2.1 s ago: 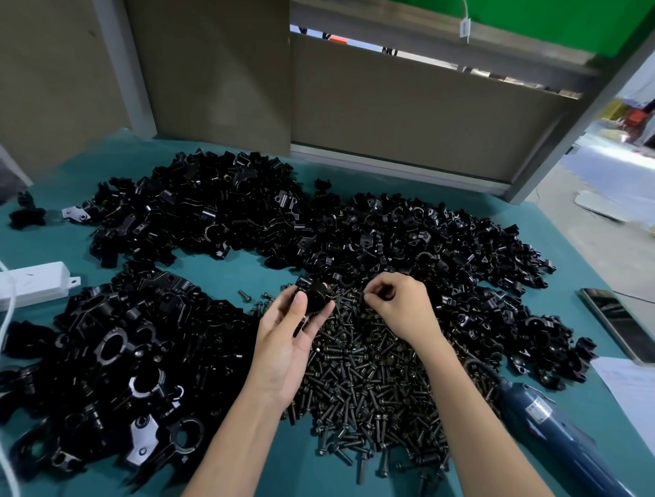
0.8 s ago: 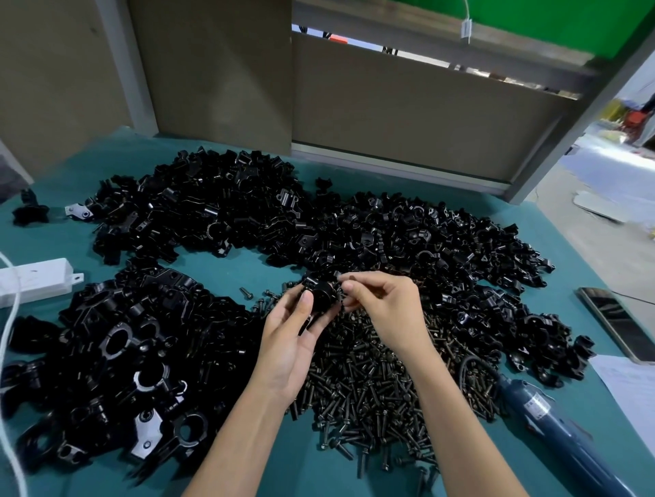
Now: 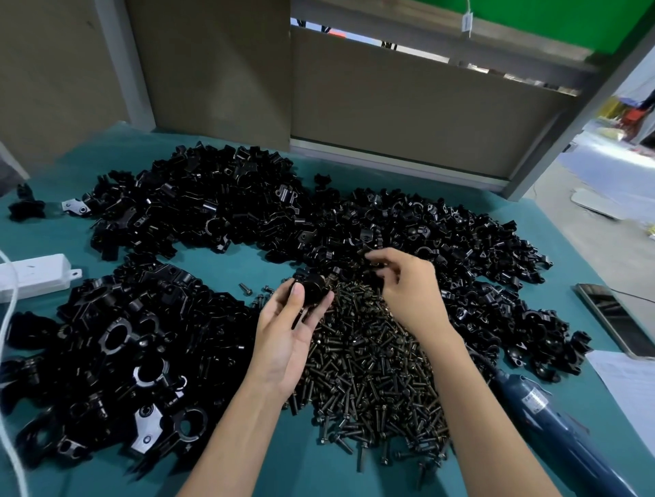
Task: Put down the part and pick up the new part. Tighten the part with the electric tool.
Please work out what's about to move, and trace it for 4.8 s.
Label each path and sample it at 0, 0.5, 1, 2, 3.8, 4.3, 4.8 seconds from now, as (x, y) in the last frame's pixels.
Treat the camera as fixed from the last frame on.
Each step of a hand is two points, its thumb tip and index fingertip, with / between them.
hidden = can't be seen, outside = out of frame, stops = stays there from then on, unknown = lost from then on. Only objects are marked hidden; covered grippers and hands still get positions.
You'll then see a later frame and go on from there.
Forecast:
black ring clamp: (313, 287) (313, 286) (315, 288) (317, 290) (316, 302) (316, 304) (321, 307)
blue electric screwdriver: (556, 429) (556, 429) (556, 429) (556, 429) (568, 264) (485, 174) (461, 176)
dark metal screw: hidden (352, 287) (346, 274) (321, 280) hidden hidden hidden
left hand: (299, 285)/(306, 281) (301, 286)/(305, 281) (301, 285)/(310, 277) (317, 292)/(324, 280) (348, 311)/(327, 276) (351, 316)/(331, 278) (351, 319)/(336, 285)
right hand: (389, 269)/(367, 252) (355, 289)/(355, 288) (351, 276)/(355, 269) (322, 285)/(326, 279) (540, 233)/(567, 224) (439, 158)/(453, 166) (415, 161)/(431, 164)

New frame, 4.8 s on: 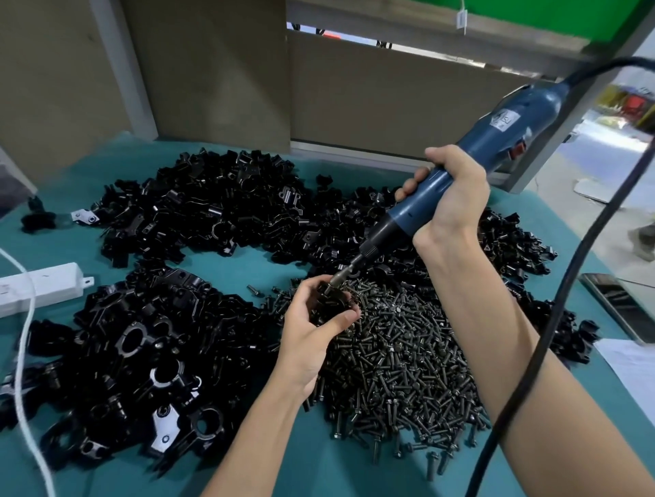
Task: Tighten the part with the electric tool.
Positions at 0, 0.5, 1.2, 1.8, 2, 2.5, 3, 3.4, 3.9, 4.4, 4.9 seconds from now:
black ring clamp: (330, 304) (330, 305) (338, 312) (345, 319) (343, 319) (345, 322) (341, 321) (347, 323) stops
blue electric screwdriver: (463, 169) (455, 177) (459, 175) (455, 166) (448, 164) (463, 168) (464, 184) (462, 194) (455, 189) stops
left hand: (359, 315)/(343, 282) (367, 316)/(346, 289) (367, 329)/(350, 300) (364, 318)/(356, 308) (364, 319)/(357, 310) (369, 327)/(359, 317) (362, 325)/(356, 319) (370, 329)/(359, 311) (373, 332)/(362, 323) (370, 329)/(355, 321) (369, 328)/(354, 322)
right hand: (416, 157)/(431, 160) (412, 165)/(426, 172) (412, 167)/(424, 175) (476, 134)/(414, 156) (496, 144)/(412, 146) (526, 143)/(415, 141) (419, 166)/(430, 174) (517, 150)/(432, 176) (487, 143)/(426, 167) (411, 177)/(426, 181) (408, 176)/(424, 180)

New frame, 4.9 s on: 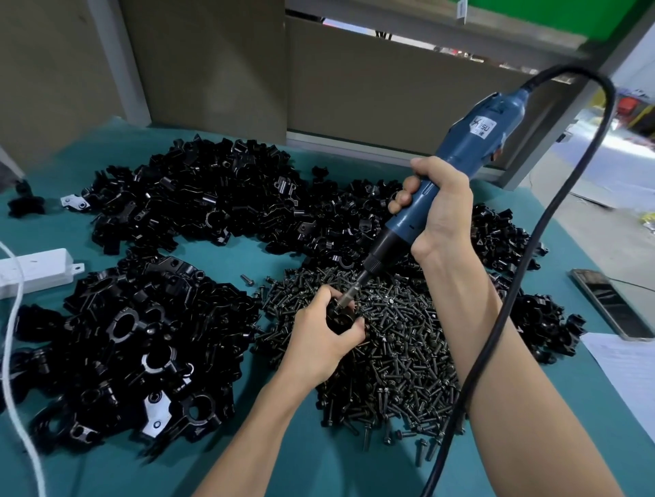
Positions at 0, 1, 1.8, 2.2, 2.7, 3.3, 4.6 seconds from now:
black ring clamp: (341, 316) (336, 313) (334, 312) (336, 310) (328, 300) (327, 296) (323, 295)
blue electric screwdriver: (447, 174) (440, 176) (438, 179) (440, 168) (488, 154) (489, 165) (477, 175)
left hand: (362, 319)/(348, 312) (357, 315)/(343, 309) (356, 313)/(342, 308) (364, 313)/(349, 305) (348, 308)/(348, 292) stops
right hand: (405, 167)/(420, 171) (398, 169)/(415, 175) (398, 169)/(414, 178) (397, 162)/(406, 166) (454, 150)/(449, 138) (452, 153)/(453, 146) (438, 167)/(442, 162)

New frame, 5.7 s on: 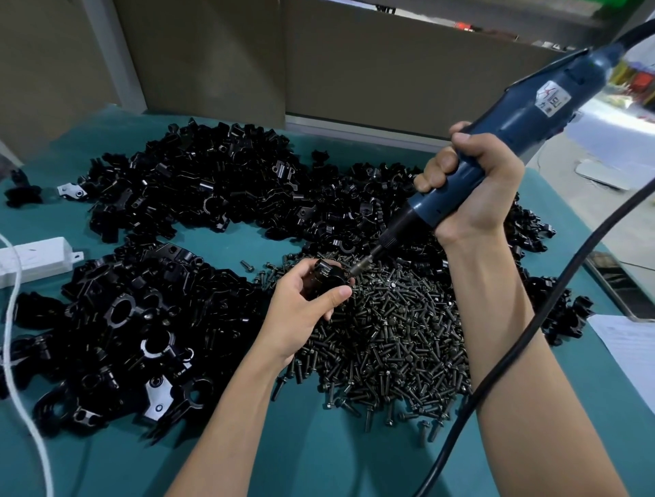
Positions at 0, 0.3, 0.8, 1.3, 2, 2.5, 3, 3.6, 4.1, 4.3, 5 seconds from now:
black ring clamp: (324, 280) (325, 281) (328, 285) (320, 277) (301, 277) (301, 282) (302, 279) (324, 288) (326, 293) (329, 294) (330, 298)
blue electric screwdriver: (493, 149) (498, 152) (491, 149) (489, 156) (472, 159) (466, 156) (460, 152) (479, 143) (461, 142) (466, 141) (471, 149)
left hand: (348, 289)/(339, 272) (348, 287)/(338, 276) (350, 297)/(344, 282) (337, 272)/(347, 267) (324, 269)/(313, 274) (319, 273)/(312, 280) (330, 270)/(328, 272) (348, 299)/(339, 274) (358, 301)/(339, 284) (362, 303)/(344, 285) (365, 307)/(341, 290)
right hand: (449, 142)/(453, 138) (456, 150)/(456, 138) (449, 149)/(448, 139) (451, 147)/(453, 143) (431, 153)/(434, 149) (423, 149)/(428, 146) (419, 147)/(425, 146) (439, 139)/(444, 139) (500, 126)/(412, 124) (510, 124)/(418, 113) (425, 139)/(434, 150)

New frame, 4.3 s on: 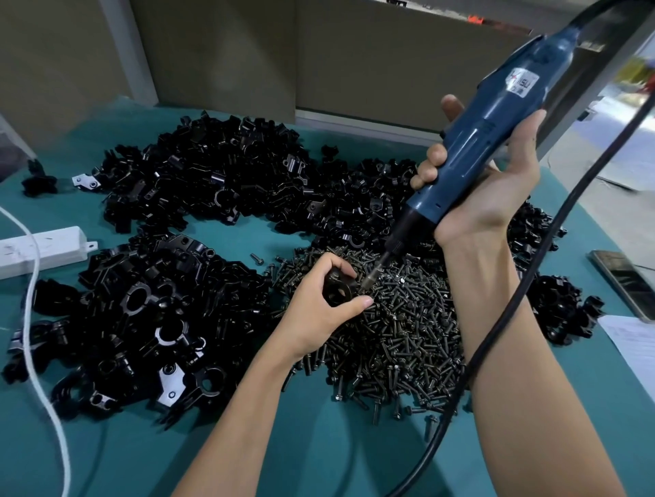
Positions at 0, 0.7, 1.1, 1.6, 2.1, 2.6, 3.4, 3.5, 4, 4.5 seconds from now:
black ring clamp: (339, 287) (339, 291) (337, 289) (334, 287) (330, 283) (329, 283) (329, 286) (330, 286) (328, 286) (324, 285)
blue electric screwdriver: (481, 134) (485, 143) (485, 141) (479, 138) (466, 133) (471, 134) (469, 136) (469, 136) (464, 139) (463, 141)
left hand: (371, 297)/(353, 278) (375, 300)/(351, 283) (370, 301)/(348, 281) (363, 303)/(347, 274) (357, 292)/(339, 273) (358, 290)/(341, 273) (357, 298)/(341, 278) (357, 299)/(342, 277) (356, 296)/(340, 277) (354, 294)/(337, 275)
right hand: (527, 118)/(433, 106) (440, 132)/(447, 144) (454, 115)/(442, 141) (531, 110)/(440, 130) (427, 110)/(424, 132) (425, 123)/(428, 135) (425, 132)/(429, 144) (424, 132)/(428, 144) (422, 133)/(428, 145) (418, 135)/(425, 148)

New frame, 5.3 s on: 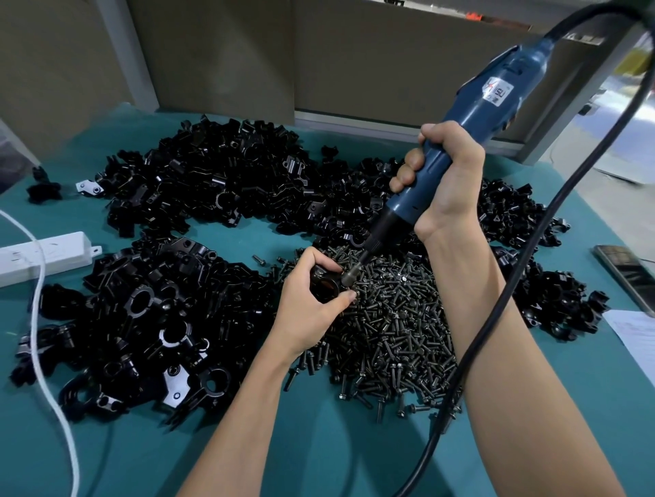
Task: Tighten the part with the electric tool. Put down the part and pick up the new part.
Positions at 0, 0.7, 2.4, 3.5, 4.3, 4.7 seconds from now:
right hand: (415, 136)/(420, 147) (418, 125)/(413, 131) unknown

